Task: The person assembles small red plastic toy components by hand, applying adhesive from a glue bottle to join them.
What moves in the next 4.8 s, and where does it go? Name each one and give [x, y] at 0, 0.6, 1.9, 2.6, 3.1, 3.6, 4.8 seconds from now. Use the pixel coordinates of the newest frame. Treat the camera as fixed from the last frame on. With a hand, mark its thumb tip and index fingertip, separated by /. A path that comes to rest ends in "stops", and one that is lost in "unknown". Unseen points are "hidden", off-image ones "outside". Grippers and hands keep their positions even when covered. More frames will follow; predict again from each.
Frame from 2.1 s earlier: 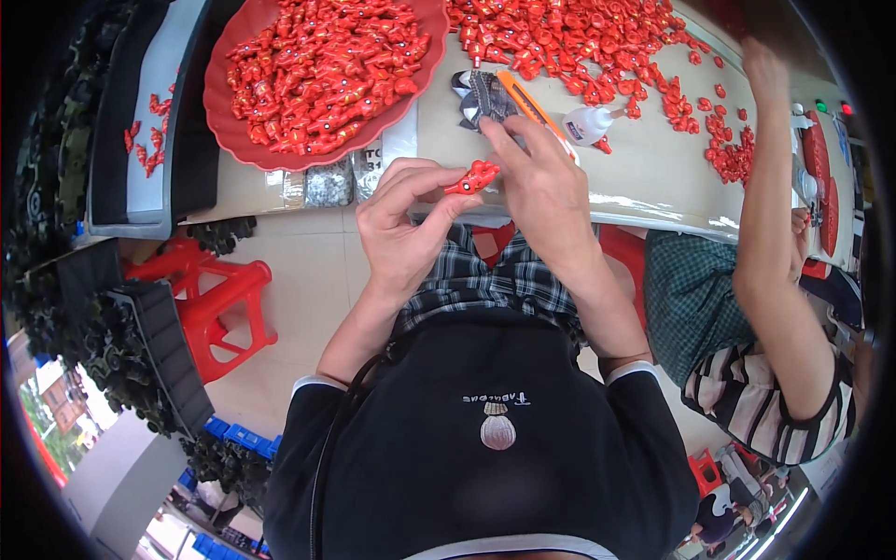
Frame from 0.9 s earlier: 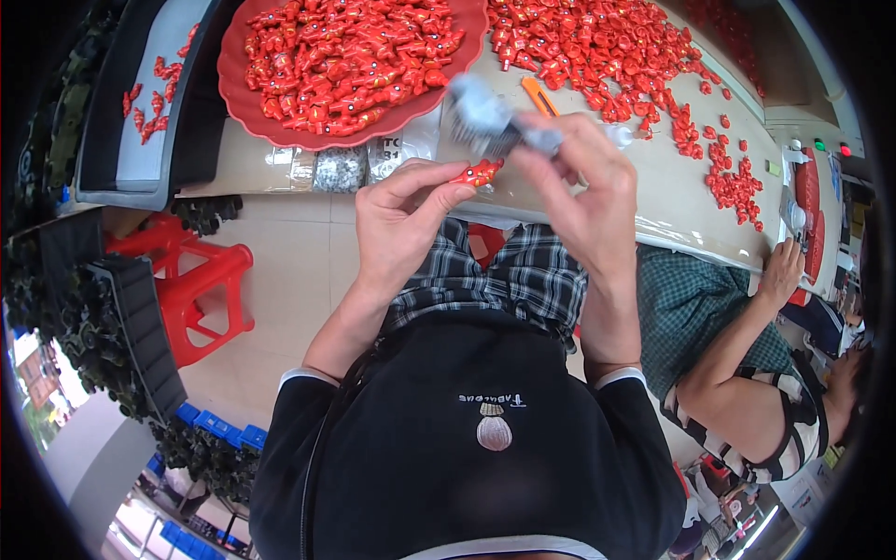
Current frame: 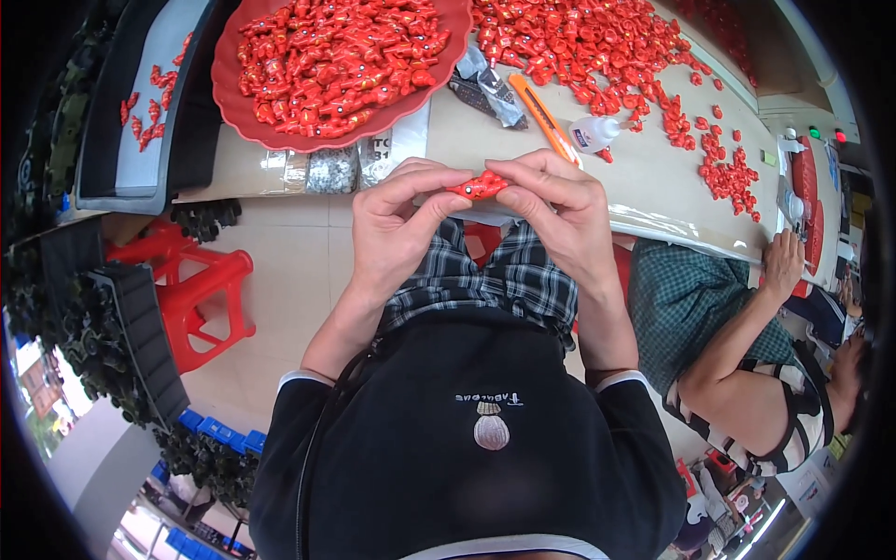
assembled red plastic toy: [479, 186] [495, 196] [423, 117] hidden hidden hidden hidden
white glue bottle: [594, 133] [594, 133] [594, 133] [638, 143] [680, 213] [582, 201] [609, 243]
red plastic toy head piece: [605, 154] [605, 154] [605, 154] [605, 154] [629, 186] [541, 227] [505, 197]
left hand: [463, 198]/[467, 173] [482, 204]/[485, 184] [410, 142]/[400, 119] [555, 151]/[559, 136] [623, 193]/[626, 177] [539, 238]/[543, 209] [500, 211]/[504, 180]
right hand: [504, 192]/[496, 162] [515, 198]/[510, 179] [529, 188]/[537, 152] [613, 150]/[643, 132] [657, 202]/[680, 187] [549, 197]/[580, 167] [570, 252]/[588, 213]

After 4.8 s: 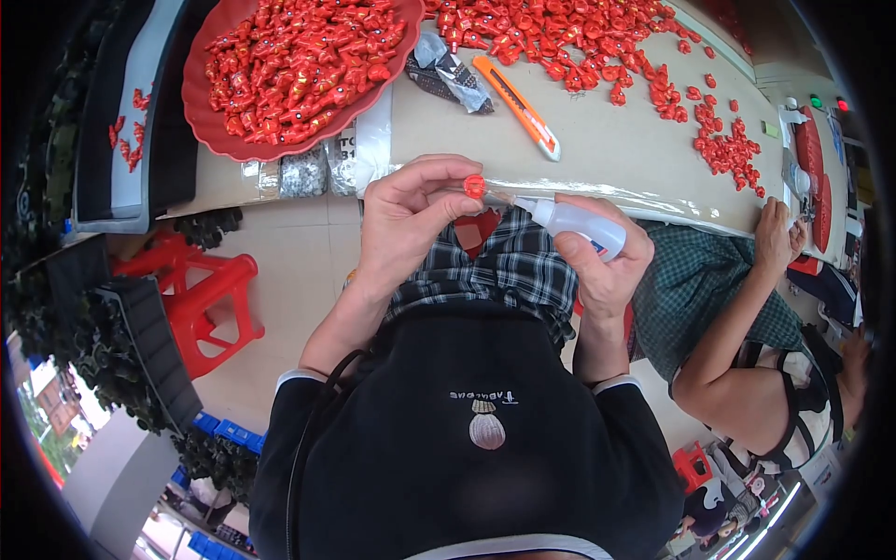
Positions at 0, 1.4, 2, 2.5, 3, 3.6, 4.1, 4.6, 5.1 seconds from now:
right hand: [547, 239]/[565, 196] [552, 231]/[562, 195] [553, 225]/[562, 191] [557, 224]/[564, 190] [557, 224]/[562, 192] [564, 221]/[569, 188] stops

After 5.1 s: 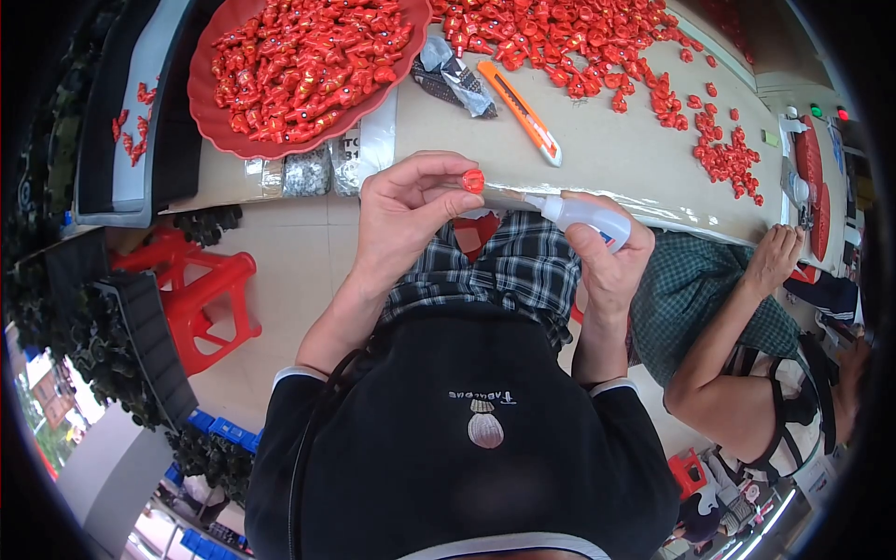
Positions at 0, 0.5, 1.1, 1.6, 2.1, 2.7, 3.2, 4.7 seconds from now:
white glue bottle: [592, 222] [590, 224] [587, 222] [594, 132] [567, 115] stops
red plastic toy head piece: [473, 181] [474, 178] [477, 180] [482, 189] [478, 195] [491, 201] [510, 224] [509, 226]
red plastic toy tail piece: hidden hidden hidden hidden hidden [617, 137] [545, 228] [534, 227]
left hand: [474, 198]/[469, 162] [475, 198]/[470, 161] [476, 198]/[473, 164] [482, 206]/[482, 173] [474, 211]/[475, 184] [488, 216]/[494, 186] [503, 232]/[508, 200] [507, 235]/[512, 212]

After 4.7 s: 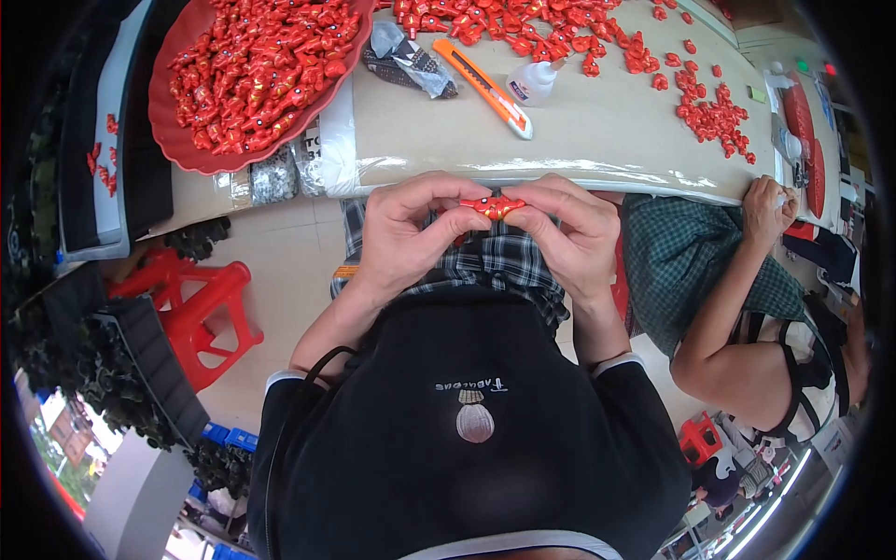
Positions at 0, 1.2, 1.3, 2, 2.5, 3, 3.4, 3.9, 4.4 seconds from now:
white glue bottle: [531, 84] [531, 84] [531, 84] [531, 84] [531, 84] [531, 84] [531, 84] [531, 84] [597, 109]
right hand: [510, 215]/[509, 191] [495, 214]/[497, 191] [495, 213]/[497, 192] [494, 204]/[492, 198] [501, 211]/[498, 178] [497, 223]/[497, 189] [494, 224]/[495, 188] [540, 113]/[561, 80] [582, 118]/[603, 101]

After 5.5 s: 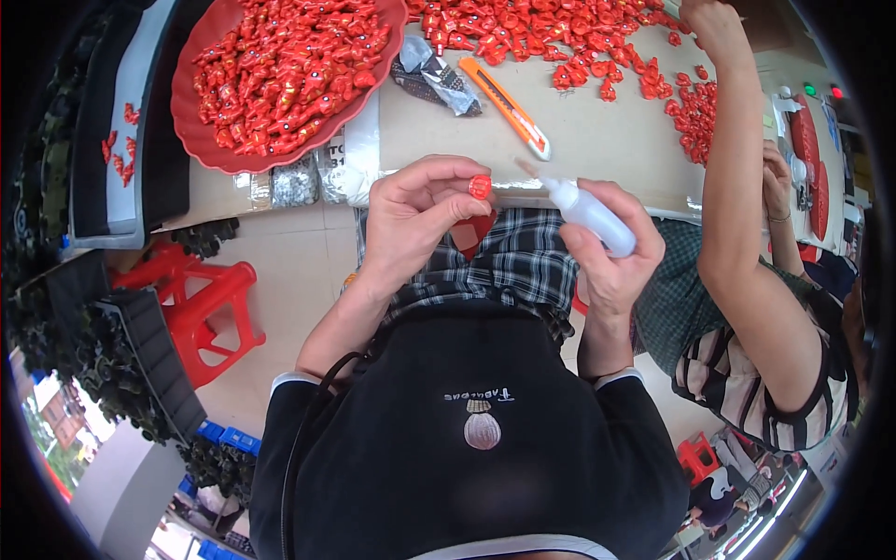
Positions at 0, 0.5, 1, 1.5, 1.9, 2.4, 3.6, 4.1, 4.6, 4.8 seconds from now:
red plastic toy head piece: [480, 186] [476, 180] [477, 180] [477, 180] [477, 181] [477, 181] [470, 171] stops
right hand: [559, 222]/[584, 180] [551, 230]/[565, 193] [550, 231]/[563, 193] [550, 227]/[565, 191] stops

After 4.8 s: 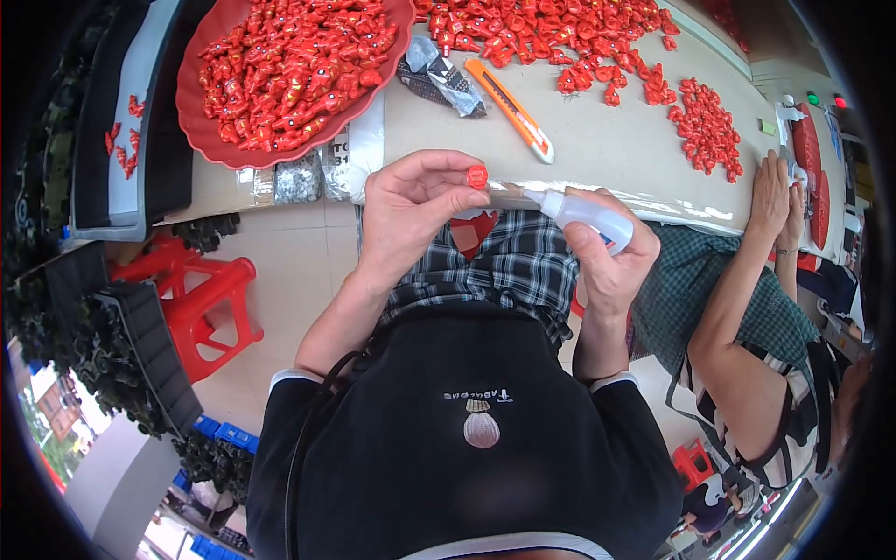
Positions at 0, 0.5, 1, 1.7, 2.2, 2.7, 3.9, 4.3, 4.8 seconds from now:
white glue bottle: [592, 220] [592, 216] [608, 158] [545, 103] stops
red plastic toy head piece: [476, 176] [479, 180] [468, 188] [474, 192] [477, 197] [509, 215] [516, 223] [512, 225] [509, 223]
red plastic toy tail piece: hidden hidden hidden hidden [629, 123] [552, 213] [536, 224] [529, 224] [525, 222]
left hand: [476, 191]/[474, 159] [477, 195]/[474, 164] [473, 206]/[468, 172] [474, 207]/[475, 179] [477, 211]/[477, 183] [504, 226]/[512, 194] [505, 231]/[518, 204] stops
right hand: [558, 230]/[572, 195] [559, 220]/[572, 189] [583, 164]/[605, 134] [673, 105]/[677, 89] [626, 138]/[638, 125] [549, 225]/[555, 191] [532, 236]/[533, 195] [520, 238]/[519, 198] unknown

